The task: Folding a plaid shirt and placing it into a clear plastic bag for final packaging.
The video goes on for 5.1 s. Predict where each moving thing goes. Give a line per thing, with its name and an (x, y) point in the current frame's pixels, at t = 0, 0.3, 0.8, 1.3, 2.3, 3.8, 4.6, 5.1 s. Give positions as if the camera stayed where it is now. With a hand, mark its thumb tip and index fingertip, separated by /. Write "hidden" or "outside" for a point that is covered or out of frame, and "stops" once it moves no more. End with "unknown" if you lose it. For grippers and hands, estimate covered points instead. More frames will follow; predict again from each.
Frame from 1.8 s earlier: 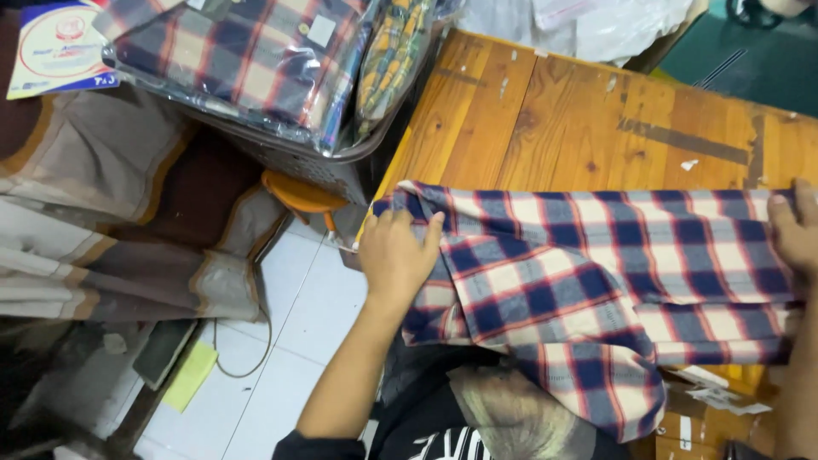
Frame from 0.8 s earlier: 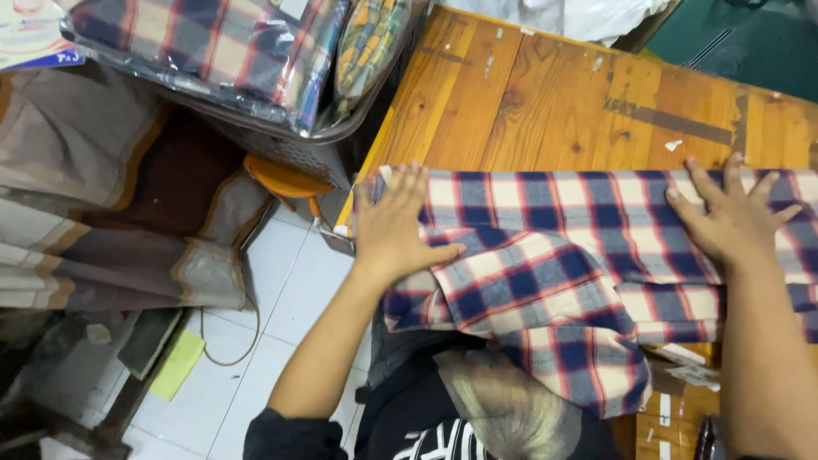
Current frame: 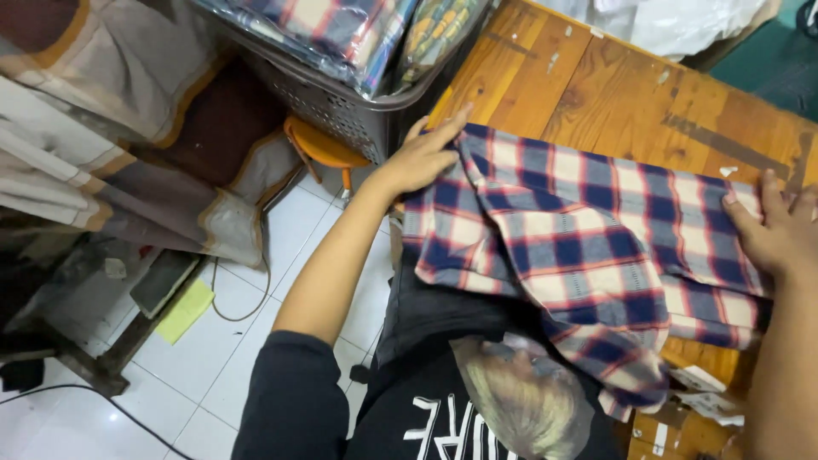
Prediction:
navy, cream and red plaid shirt: (607, 243) (627, 220) (600, 198) (603, 193) (664, 218) (638, 220) (646, 209) (635, 206)
left hand: (452, 149)/(472, 105) (468, 139)/(478, 85) (437, 257)/(452, 229) (455, 240)/(433, 243) (492, 225)/(500, 199) (493, 201)/(499, 193) (550, 179)/(532, 194) (586, 222)/(597, 200)
right hand: (727, 195)/(769, 172) (741, 167)/(782, 147) (502, 244)/(477, 211) (469, 209)/(486, 204) (579, 323)/(567, 307) (623, 397)/(632, 380) outside outside

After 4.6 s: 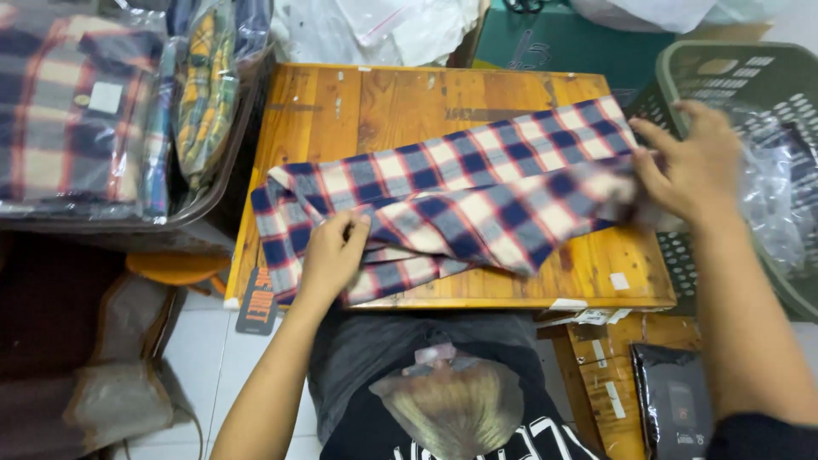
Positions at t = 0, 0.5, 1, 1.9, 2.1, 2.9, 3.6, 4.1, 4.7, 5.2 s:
left hand: (366, 219)/(362, 236) (405, 244)/(403, 223) (423, 279)/(410, 234) (424, 263)/(382, 226) (425, 269)/(382, 228) (430, 272)/(405, 230) (482, 250)/(496, 246) (493, 242)/(463, 192) (393, 218)/(373, 206) (369, 194)/(352, 184)
right hand: (638, 149)/(636, 123) (629, 192)/(661, 180) (689, 67)/(660, 67) (617, 128)/(639, 110) (604, 144)/(625, 139) (637, 80)/(655, 78) (648, 72)/(668, 50) (566, 132)/(575, 110) (579, 130)/(574, 123) (578, 107)/(577, 100)

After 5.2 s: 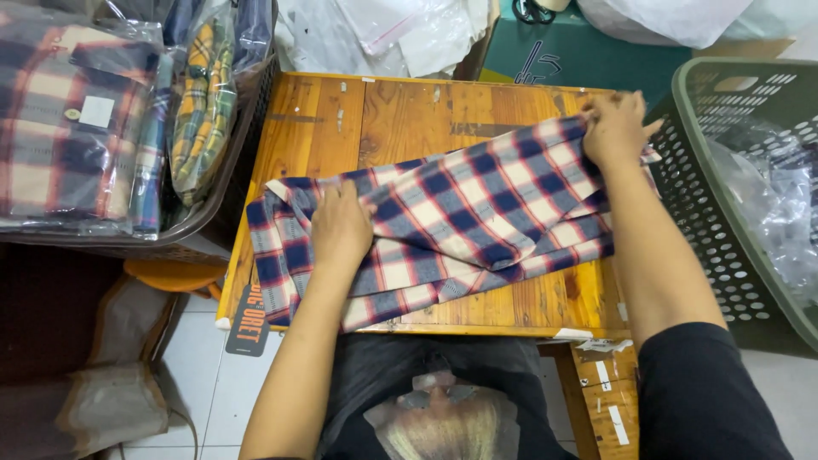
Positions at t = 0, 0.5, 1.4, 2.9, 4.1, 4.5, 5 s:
navy, cream and red plaid shirt: (447, 220) (446, 224) (450, 227) (455, 233) (472, 270) (429, 276) (419, 273)
left hand: (371, 207)/(353, 196) (385, 214)/(387, 182) (482, 289)/(501, 258) (483, 298)/(473, 225) (425, 321)/(437, 267) (509, 236)/(495, 236) (520, 273)/(495, 224)
right hand: (591, 121)/(591, 113) (586, 125)/(597, 99) (640, 136)/(647, 145) (546, 200)/(548, 196) (714, 250)/(728, 237) (512, 329)/(511, 274) (588, 238)/(577, 206)

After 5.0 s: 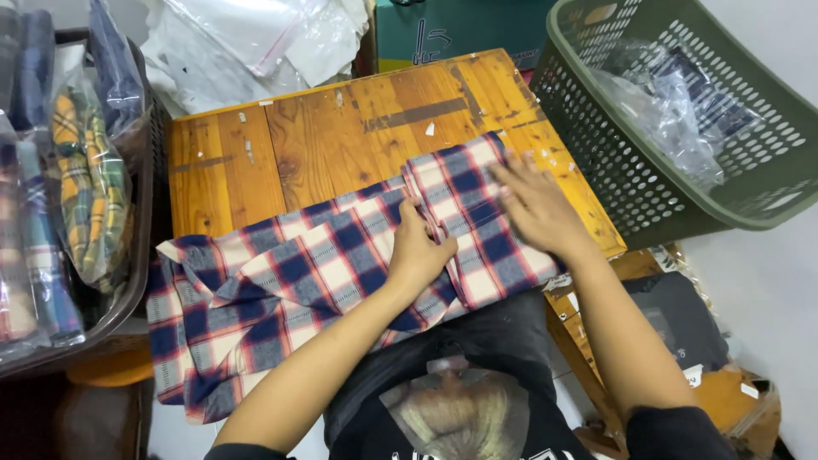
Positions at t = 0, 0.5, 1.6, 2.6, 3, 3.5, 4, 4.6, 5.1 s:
left hand: (456, 243)/(420, 205) (443, 166)/(436, 152) (475, 187)/(470, 150) (423, 346)/(437, 285) (430, 173)/(420, 151) (436, 167)/(423, 157) (410, 180)/(396, 146) (461, 193)/(427, 160) (501, 277)/(501, 228)
right hand: (504, 190)/(488, 164) (487, 210)/(478, 175) (506, 136)/(495, 133) (459, 302)/(454, 282) (467, 332)/(449, 286) (486, 136)/(486, 102) (471, 134)/(462, 124) (481, 202)/(469, 178) (478, 207)/(470, 177)

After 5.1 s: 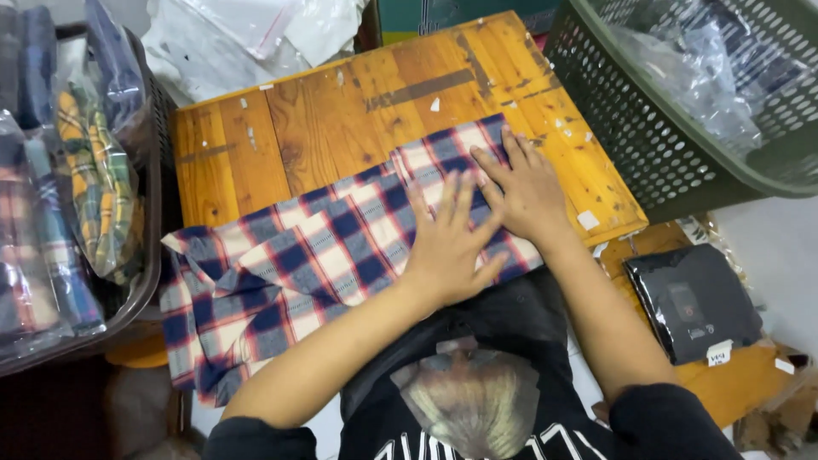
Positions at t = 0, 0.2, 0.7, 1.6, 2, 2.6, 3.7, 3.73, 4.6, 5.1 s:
navy, cream and red plaid shirt: (358, 256) (360, 256) (375, 255) (384, 217) (363, 229) (387, 226) (464, 223) (463, 223) (444, 229) (438, 223)
left hand: (505, 256)/(504, 204) (493, 279)/(495, 228) (450, 264)/(445, 219) (316, 217)/(323, 214) (275, 220)/(285, 209) (412, 180)/(378, 127) (452, 244)/(447, 199) (452, 244)/(446, 200) (450, 244)/(444, 200) (565, 210)/(544, 163)
right hand: (482, 183)/(473, 151) (480, 185)/(469, 157) (527, 185)/(530, 194) (414, 189)/(402, 172) (403, 215)/(400, 183) (500, 195)/(455, 146) (541, 193)/(555, 176) (539, 193)/(555, 176) (470, 203)/(478, 190) (566, 133)/(566, 107)

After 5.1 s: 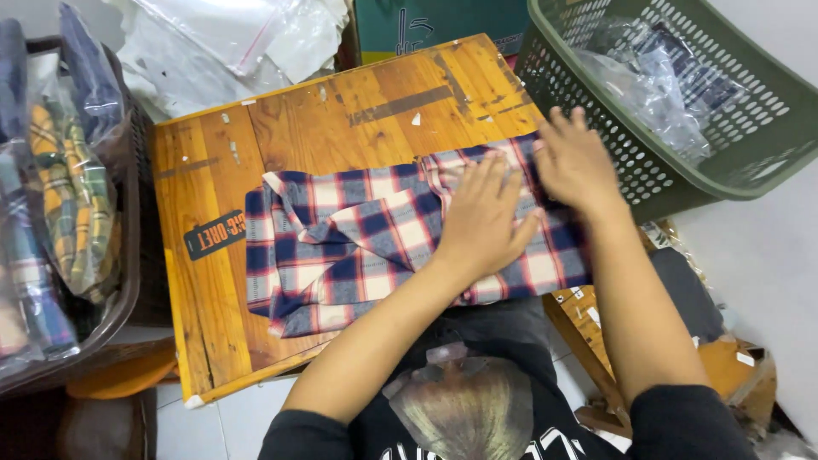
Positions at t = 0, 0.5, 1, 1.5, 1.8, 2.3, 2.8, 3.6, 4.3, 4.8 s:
navy, cream and red plaid shirt: (422, 233) (413, 238) (415, 236) (417, 237) (420, 239) (423, 239) (426, 236) (435, 234) (438, 213) (364, 228)
left hand: (540, 215)/(519, 172) (491, 221)/(447, 168) (498, 268)/(496, 268) (483, 329)/(456, 321) (489, 162)/(479, 152) (443, 158)/(439, 162) (488, 165)/(494, 133) (505, 201)/(465, 158) (486, 214)/(478, 174) (332, 220)/(328, 202)
right hand: (537, 145)/(536, 122) (535, 157)/(529, 134) (514, 164)/(513, 147) (513, 166)/(512, 148) (527, 156)/(518, 140) (538, 138)/(540, 151) (540, 140)/(532, 130) (573, 210)/(568, 209) (535, 164)/(532, 141) (385, 189)/(381, 163)

